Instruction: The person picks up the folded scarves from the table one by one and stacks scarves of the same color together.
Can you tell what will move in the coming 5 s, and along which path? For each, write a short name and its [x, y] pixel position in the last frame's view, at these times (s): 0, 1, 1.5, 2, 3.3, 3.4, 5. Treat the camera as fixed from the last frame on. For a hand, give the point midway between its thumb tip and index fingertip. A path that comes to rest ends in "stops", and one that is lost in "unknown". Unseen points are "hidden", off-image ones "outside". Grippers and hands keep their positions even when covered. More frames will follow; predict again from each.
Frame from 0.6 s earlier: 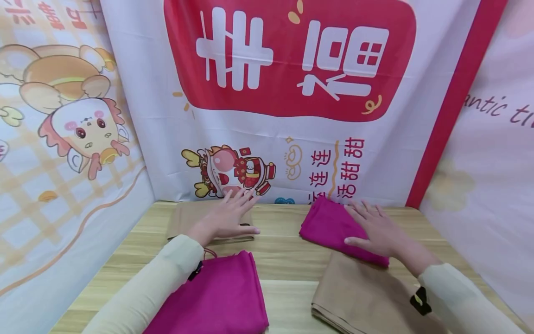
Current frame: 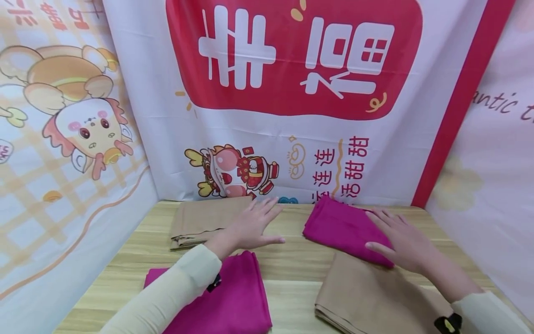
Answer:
left hand: [281, 222] [327, 254] [330, 263] [329, 267] [332, 275] [332, 275] [336, 270]
right hand: [361, 229] [405, 264] [425, 277] [432, 298] [434, 308] [431, 308] [443, 307]

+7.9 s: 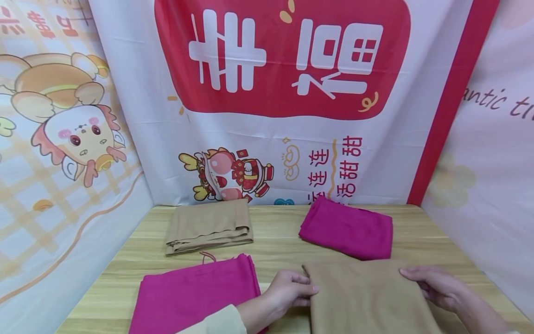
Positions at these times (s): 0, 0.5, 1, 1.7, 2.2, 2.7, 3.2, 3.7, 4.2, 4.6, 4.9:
smooth folded tan scarf: [368, 300] [365, 299] [361, 300] [361, 305] stops
left hand: [312, 287] [309, 293] [306, 295] [305, 296] [304, 294] [301, 290] [294, 276] [269, 249] [231, 225] [206, 218] [193, 216]

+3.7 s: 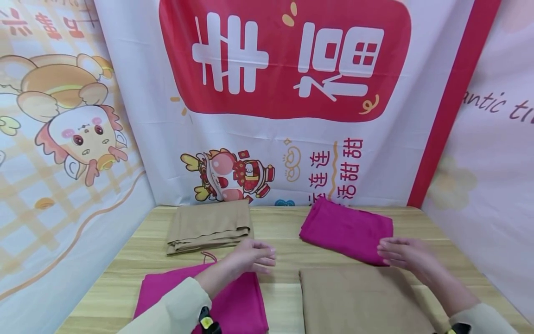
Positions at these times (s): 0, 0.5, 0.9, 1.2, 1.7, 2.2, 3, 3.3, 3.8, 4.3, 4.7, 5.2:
left hand: [270, 249] [233, 225] [207, 218] [194, 216] [183, 216] [176, 222] [179, 228] [175, 228] [174, 229] [171, 229] [172, 228] [175, 221]
right hand: [376, 245] [337, 230] [309, 221] [291, 219] [263, 216] [248, 218] [246, 220] [247, 220] [247, 220] [244, 225] stops

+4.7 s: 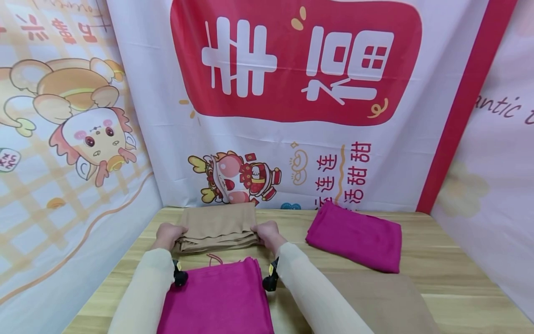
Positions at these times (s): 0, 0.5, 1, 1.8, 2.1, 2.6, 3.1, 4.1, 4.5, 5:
layered folded tan scarf: [219, 228] [219, 227] [219, 227] [222, 225] [226, 224] [232, 223] [240, 224] [262, 223] [273, 226] [289, 229]
left hand: [178, 230] [182, 222] [190, 219] [192, 209] [196, 207] [204, 203] [213, 203] [234, 202] [244, 204] [256, 206]
right hand: [248, 228] [247, 225] [247, 216] [250, 212] [253, 208] [257, 205] [264, 207] [289, 205] [300, 206] [316, 209]

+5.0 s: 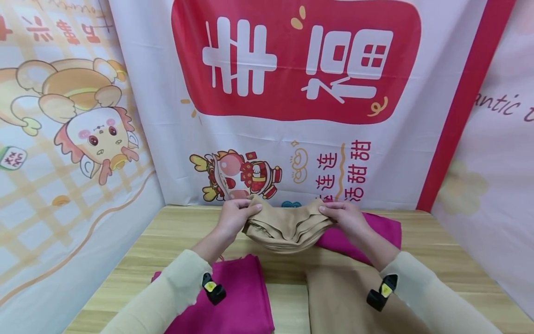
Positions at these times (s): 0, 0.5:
layered folded tan scarf: [289, 226] [305, 230]
left hand: [257, 204] [271, 206]
right hand: [316, 206] [335, 210]

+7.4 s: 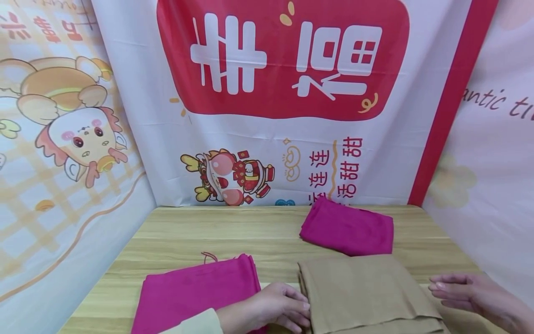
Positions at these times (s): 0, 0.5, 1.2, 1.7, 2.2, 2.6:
left hand: [305, 305] [294, 298] [256, 281] [217, 274] [183, 269] [160, 270]
right hand: [429, 285] [405, 264] [337, 248] [294, 252] [269, 255] [254, 262]

